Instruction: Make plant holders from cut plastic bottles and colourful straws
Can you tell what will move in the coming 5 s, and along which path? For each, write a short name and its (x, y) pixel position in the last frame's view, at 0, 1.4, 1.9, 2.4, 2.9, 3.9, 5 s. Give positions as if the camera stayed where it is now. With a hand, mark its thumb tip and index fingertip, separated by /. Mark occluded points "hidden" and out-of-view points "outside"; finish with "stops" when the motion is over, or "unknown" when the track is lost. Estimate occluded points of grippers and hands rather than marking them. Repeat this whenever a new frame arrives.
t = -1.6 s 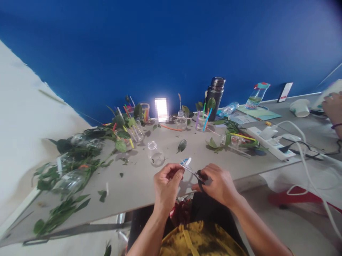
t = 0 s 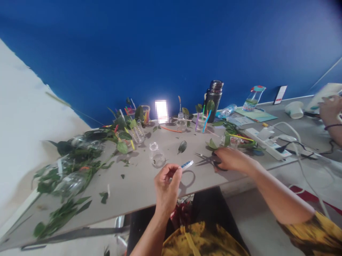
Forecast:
thin roll of white tape: (186, 166) (196, 177) (199, 215) (203, 236) (180, 189) (182, 141) (183, 133)
clear cut plastic bottle top: (157, 155) (157, 155) (157, 155) (157, 155) (157, 155) (161, 150) (167, 145)
left hand: (181, 168)/(181, 173) (177, 175)/(174, 178) (185, 195)/(184, 195) (195, 203)/(190, 199) (168, 183)/(164, 182) (169, 160)/(159, 147) (163, 157)/(166, 157)
right hand: (218, 167)/(218, 161) (199, 176)/(196, 176) (213, 179)/(194, 174) (197, 205)/(192, 222) (174, 186)/(176, 187) (181, 142)/(181, 140) (179, 132)/(182, 129)

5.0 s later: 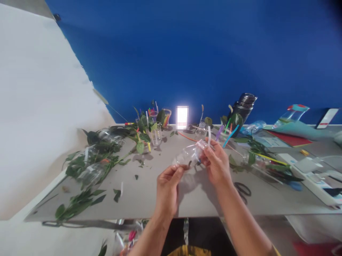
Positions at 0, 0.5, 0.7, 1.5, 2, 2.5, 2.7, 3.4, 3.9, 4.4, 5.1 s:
thin roll of white tape: (207, 146) (206, 154) (203, 155) (195, 162) (196, 169) (196, 174) (193, 174) (195, 150) hidden hidden hidden
clear cut plastic bottle top: (189, 156) (184, 152) (181, 151) (180, 150) (188, 155) (185, 154) (184, 154) (188, 128) (187, 122) (187, 119) (183, 126)
left hand: (183, 168)/(185, 168) (181, 166)/(181, 163) (181, 168)/(181, 164) (176, 162)/(178, 161) (176, 166)/(176, 166) (183, 163)/(180, 158) (186, 164)/(180, 161) (189, 132)/(183, 134) (183, 123)/(181, 126) (183, 122)/(180, 125) (177, 127)/(176, 129)
right hand: (205, 144)/(206, 140) (191, 163)/(201, 152) (187, 162)/(199, 151) (198, 166)/(194, 166) (197, 169)/(195, 174) (195, 169)/(193, 176) (192, 168)/(190, 175) (192, 141)/(189, 148) (193, 131)/(190, 138) (192, 128)/(190, 132) (189, 132)/(190, 136)

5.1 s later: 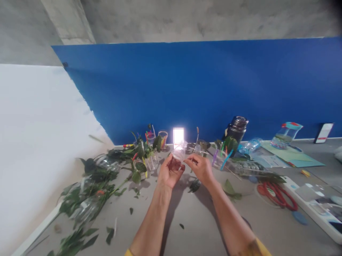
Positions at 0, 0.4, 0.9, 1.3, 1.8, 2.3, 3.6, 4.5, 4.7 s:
left hand: (173, 154)/(172, 157) (174, 154)/(175, 156) (185, 160)/(183, 155) (182, 156)/(180, 156) (176, 155)/(173, 156) (174, 157)/(171, 154) (168, 156)/(169, 157) (179, 161)/(175, 158) (178, 162)/(175, 158)
right hand: (185, 160)/(186, 163) (184, 162)/(185, 153) (189, 155)/(187, 153) (187, 158)/(187, 160) (184, 160)/(185, 164) stops

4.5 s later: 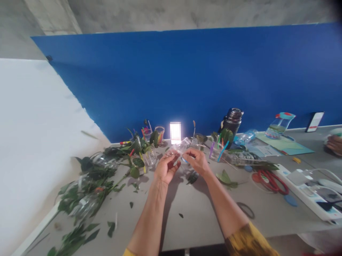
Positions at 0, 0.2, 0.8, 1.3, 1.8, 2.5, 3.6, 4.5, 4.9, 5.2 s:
clear cut plastic bottle top: (178, 150) (178, 150) (178, 150) (179, 148) (178, 149) (179, 149) (173, 149) (170, 149) (173, 150) (175, 150)
left hand: (176, 155)/(172, 152) (175, 155)/(172, 152) (180, 154)/(173, 155) (176, 154)/(170, 153) (172, 154)/(169, 153) (171, 148)/(173, 150) (166, 150)/(165, 152) (163, 151)/(161, 153) (165, 151)/(165, 153) (166, 151)/(168, 151)
right hand: (184, 155)/(185, 159) (183, 155)/(184, 159) (180, 156)/(181, 160) (183, 154)/(182, 154) (183, 155)/(183, 155) (181, 156)/(179, 153) (180, 156)/(180, 159) (178, 157)/(180, 162) (179, 154)/(180, 158) unknown

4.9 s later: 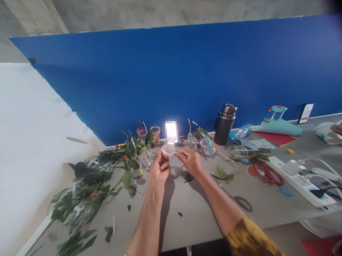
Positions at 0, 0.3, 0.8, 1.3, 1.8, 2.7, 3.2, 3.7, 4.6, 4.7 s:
black-handled scissors: (241, 203) (241, 203) (241, 203) (241, 203) (233, 203) (238, 204) (224, 180) (225, 174) (202, 167) (205, 168)
thin roll of white tape: (182, 158) (182, 160) (182, 163) (181, 161) (187, 171) (183, 172) (186, 178) (186, 172) (193, 174) (195, 178)
clear cut plastic bottle top: (169, 149) (171, 149) (172, 148) (171, 148) (173, 148) (184, 151) (185, 153) (186, 154) (187, 150) (187, 150)
left hand: (161, 151)/(160, 153) (162, 151)/(164, 151) (173, 152)/(169, 150) (169, 150)/(166, 152) (170, 149)/(167, 151) (183, 159)/(179, 151) (188, 165)/(184, 148) (188, 164)/(185, 149) (191, 161)/(186, 147) (190, 160)/(186, 149)

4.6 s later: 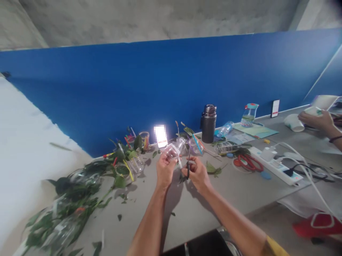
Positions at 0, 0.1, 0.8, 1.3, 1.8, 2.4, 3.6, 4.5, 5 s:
black-handled scissors: (189, 164) (191, 164) (193, 179) (206, 182) (208, 173) (208, 172) (211, 189) stops
thin roll of white tape: (182, 172) (184, 176) (184, 180) (183, 177) (184, 192) (184, 195) (182, 177) stops
clear cut plastic bottle top: (174, 150) (175, 150) (176, 153) (176, 152) (180, 154) (181, 154) (174, 150) stops
left hand: (178, 159)/(173, 148) (177, 159)/(174, 149) (183, 159)/(178, 159) (183, 160)/(178, 157) (188, 166)/(184, 160) (187, 167)/(183, 162) (179, 157)/(175, 156) (165, 152)/(175, 151) (174, 155)/(174, 149)
right hand: (181, 170)/(187, 160) (182, 170)/(187, 160) (183, 183)/(189, 171) (199, 190)/(202, 177) (215, 179)/(207, 179) (212, 179)/(206, 175) (190, 168)/(188, 163) (176, 164)/(179, 166) (181, 159)/(183, 162)

